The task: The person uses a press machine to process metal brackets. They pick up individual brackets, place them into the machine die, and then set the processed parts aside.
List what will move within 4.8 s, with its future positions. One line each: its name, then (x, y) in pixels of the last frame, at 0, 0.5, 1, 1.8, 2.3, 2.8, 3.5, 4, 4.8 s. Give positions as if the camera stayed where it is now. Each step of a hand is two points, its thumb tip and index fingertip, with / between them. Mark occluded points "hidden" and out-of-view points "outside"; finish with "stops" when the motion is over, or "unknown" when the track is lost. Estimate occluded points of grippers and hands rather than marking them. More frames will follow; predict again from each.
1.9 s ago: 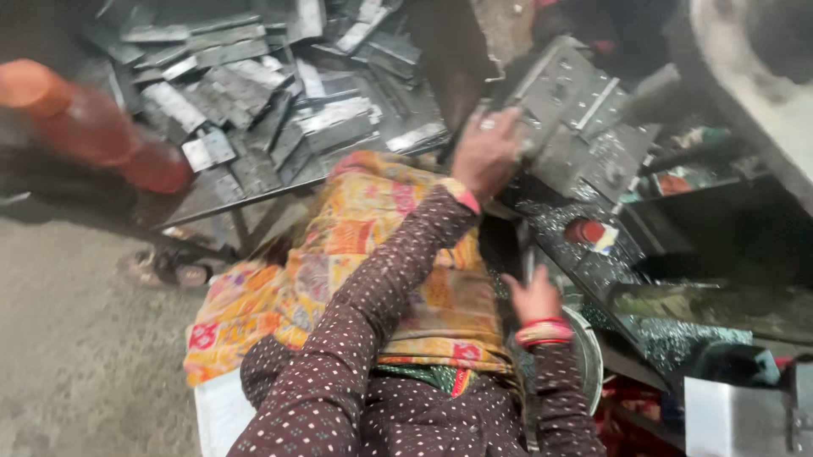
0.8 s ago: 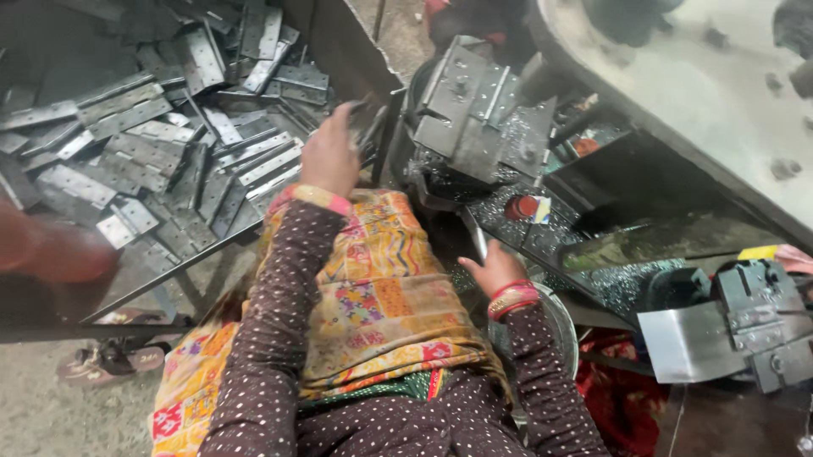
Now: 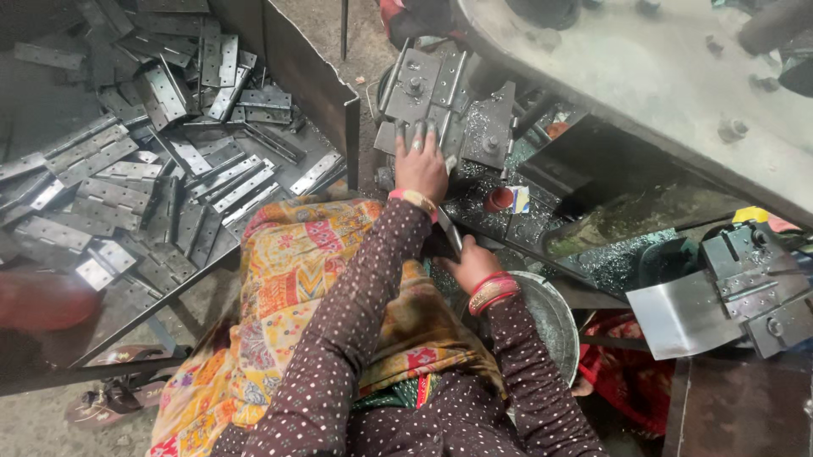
steel hinge: (443, 128) (447, 132) (447, 116) (450, 106) (451, 97) (455, 92) (448, 157) (418, 130) (441, 129)
metal machine lever handle: (452, 235) (445, 250) (444, 246) (452, 229) (453, 227) (449, 241) (451, 231) stops
left hand: (439, 158)/(434, 143) (442, 164)/(436, 150) (444, 146)/(439, 128) (444, 139)/(441, 135) (442, 137)/(441, 130) (442, 131)/(444, 121) (439, 178)/(441, 168) (451, 153)/(450, 134) (440, 171)/(436, 150)
right hand: (437, 261)/(466, 249) (435, 276)/(457, 265) (435, 275)/(457, 265) (439, 258)/(468, 242) (443, 255)/(471, 242) (437, 266)/(464, 257) (461, 229)/(493, 211) (456, 234)/(486, 216) (450, 244)/(475, 224)

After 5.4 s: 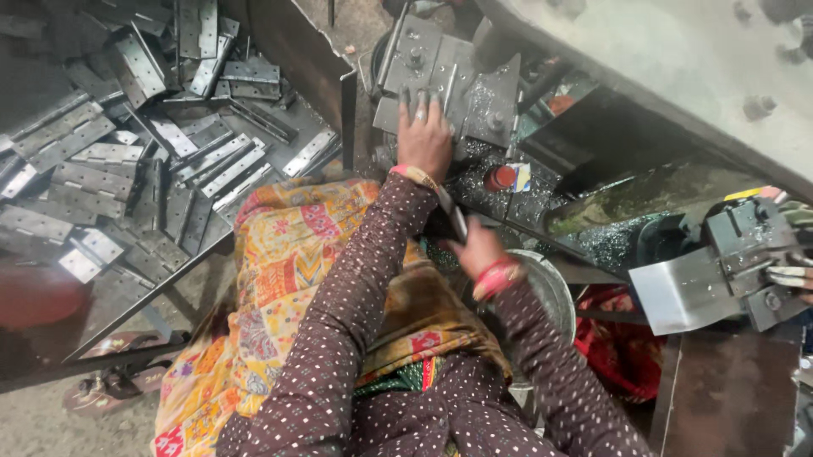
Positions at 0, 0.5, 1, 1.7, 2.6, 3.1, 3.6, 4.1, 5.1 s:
steel hinge: (448, 93) (451, 81) (452, 73) stops
steel hinge: hidden hidden hidden hidden hidden (261, 158) (230, 190) (426, 108) (445, 109)
metal machine lever handle: (456, 220) (453, 215) (453, 213) (465, 221) (467, 229) (494, 235) (490, 226) (460, 219) (451, 222)
left hand: (444, 128)/(437, 115) (446, 124)/(443, 114) (441, 122)/(439, 110) (458, 111)/(455, 96) (363, 141)/(362, 121) (252, 166)/(262, 169) (264, 184)/(263, 183) (437, 149)/(430, 118) (439, 144)/(435, 126)
right hand: (443, 244)/(468, 230) (443, 250)/(470, 232) (444, 248)/(472, 231) (452, 252)/(483, 229) (456, 243)/(478, 225) (451, 233)/(468, 212) (463, 224)/(480, 204) (452, 235)/(472, 214) (443, 252)/(464, 242)

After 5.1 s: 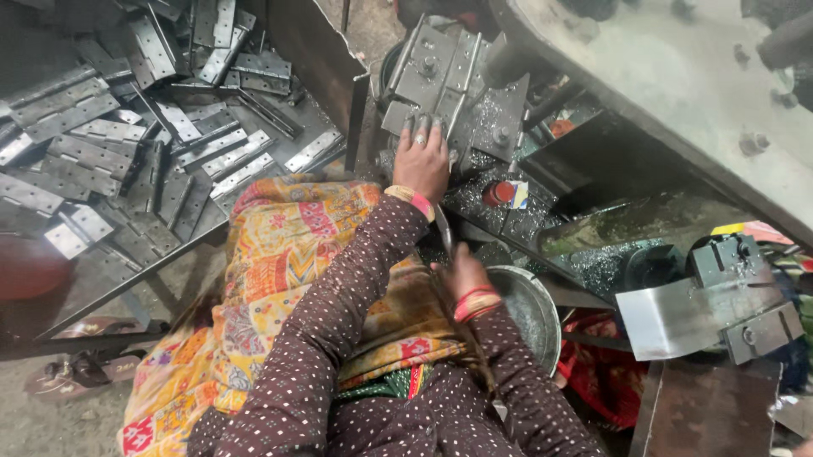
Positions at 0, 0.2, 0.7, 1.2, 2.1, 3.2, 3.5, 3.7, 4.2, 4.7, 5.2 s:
steel hinge: (450, 119) (455, 109) (456, 92) (460, 75) (452, 151) (453, 120) (454, 119) (458, 100) (461, 90) (465, 85) (469, 80)
metal machine lever handle: (445, 232) (454, 226) (449, 218) (450, 215) (449, 218) (443, 240) (448, 231) (451, 226) (451, 222) (451, 220) (459, 222)
left hand: (440, 154)/(437, 136) (448, 135)/(442, 119) (444, 130)/(442, 116) (448, 112)/(449, 102) (436, 173)/(441, 163) (443, 147)/(440, 127) (454, 147)/(442, 129) (454, 128)/(446, 110) (456, 128)/(448, 113) (449, 124)/(449, 113) (458, 116)/(455, 104)
right hand: (434, 261)/(456, 253) (440, 249)/(468, 237) (437, 248)/(465, 238) (437, 247)/(468, 234) (459, 228)/(491, 211) (432, 259)/(456, 239) (431, 261)/(461, 241) (439, 251)/(464, 238) (442, 247)/(467, 236) (446, 246)/(469, 239) (452, 243)/(478, 236)

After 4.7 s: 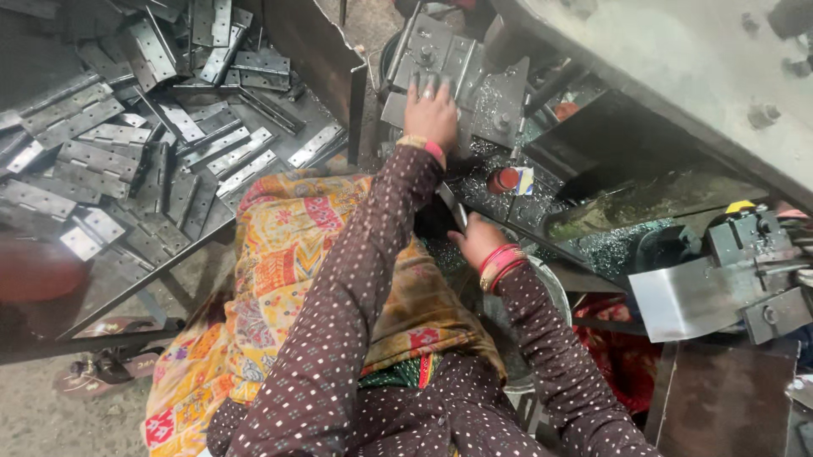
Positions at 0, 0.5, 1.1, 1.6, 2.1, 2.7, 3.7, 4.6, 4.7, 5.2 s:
steel hinge: (464, 71) (467, 67) (464, 68) (464, 68) (464, 68) (464, 68) (469, 47) hidden hidden hidden
steel hinge: (180, 121) (180, 121) (180, 121) (179, 130) (203, 115) (452, 118) (455, 104) (464, 92) (463, 82) (469, 76)
metal machine lever handle: (455, 209) (463, 211) (465, 230) (473, 237) (462, 227) (454, 217) (456, 214) (456, 221) (460, 206) (459, 211)
left hand: (448, 112)/(448, 101) (458, 104)/(455, 92) (336, 118)/(326, 103) (192, 149)/(185, 148) (186, 133)/(167, 104) (454, 173)/(458, 149) (444, 147)/(445, 126) (457, 129)/(450, 114) (453, 125)/(450, 111) (457, 118)/(455, 105)
right hand: (451, 236)/(474, 227) (457, 233)/(483, 225) (453, 246)/(473, 238) (459, 249)/(477, 248) (450, 243)/(470, 231) (448, 240)/(470, 229) (452, 240)/(470, 229) (444, 247)/(471, 230) (449, 236)/(476, 219) (446, 240)/(475, 219)

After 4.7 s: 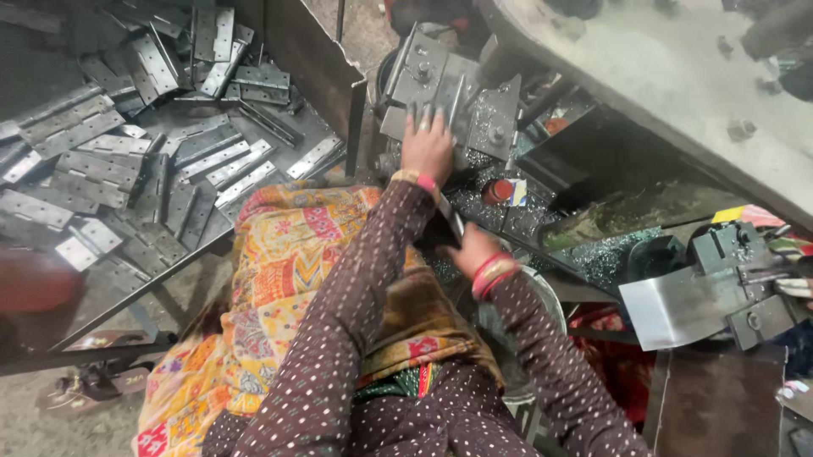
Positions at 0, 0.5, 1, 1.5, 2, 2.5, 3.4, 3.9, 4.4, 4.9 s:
steel hinge: (455, 100) (461, 95) (461, 82) (452, 161) (426, 126) (448, 129) (453, 121) (452, 105) (458, 93) (460, 73)
metal machine lever handle: (452, 221) (452, 226) (445, 236) (464, 233) (458, 225) (456, 219) (448, 231) (445, 241) stops
left hand: (445, 142)/(443, 128) (449, 136)/(447, 123) (447, 120)/(447, 109) (436, 179)/(438, 169) (445, 150)/(449, 136) (440, 145)/(435, 126) (444, 152)/(441, 130) (449, 142)/(442, 128) (452, 134)/(450, 123) (450, 114)/(449, 111)
right hand: (442, 252)/(469, 234) (439, 255)/(467, 234) (434, 259)/(459, 248) (477, 214)/(518, 198) (468, 216)/(511, 197) (465, 219)/(497, 198) (437, 264)/(463, 245) (433, 266)/(458, 250) (431, 272)/(454, 259) (436, 262)/(456, 257)

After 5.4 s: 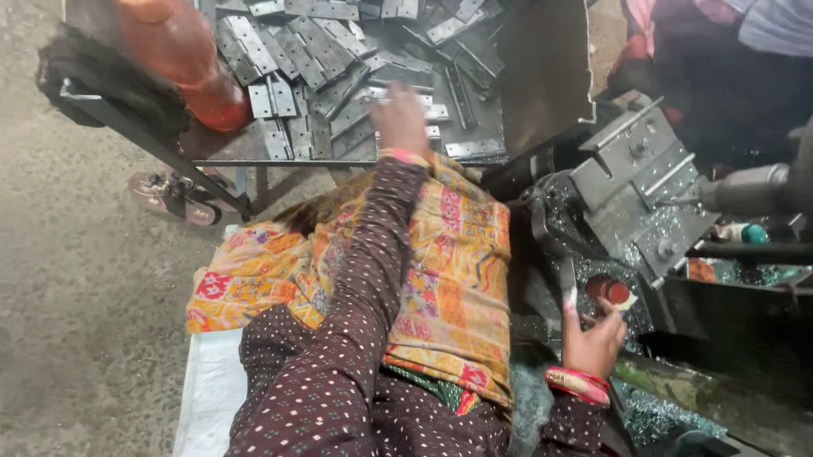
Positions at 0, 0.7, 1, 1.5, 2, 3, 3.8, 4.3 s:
steel hinge: (668, 176) (668, 176) (668, 176) (668, 176) (690, 173) hidden hidden hidden
steel hinge: (309, 53) (326, 63) (456, 105) (636, 215) (635, 214) (654, 201) (663, 194) (671, 191)
metal machine lever handle: (569, 289) (571, 302) (562, 302) (568, 289) (569, 290) (539, 295) (562, 287) (560, 284)
left hand: (420, 108)/(411, 88) (336, 102)/(311, 72) (440, 112)/(427, 78) (603, 234)/(608, 203) (603, 242)/(611, 224) (619, 225)/(624, 209) (624, 232)/(621, 215) (628, 221)/(628, 213)
right hand: (569, 305)/(602, 300) (563, 313)/(594, 310) (545, 303)/(577, 297) (547, 299)/(581, 296) (543, 299)/(576, 305) (517, 311)/(537, 318) (533, 301)/(565, 307) (529, 303)/(562, 309)

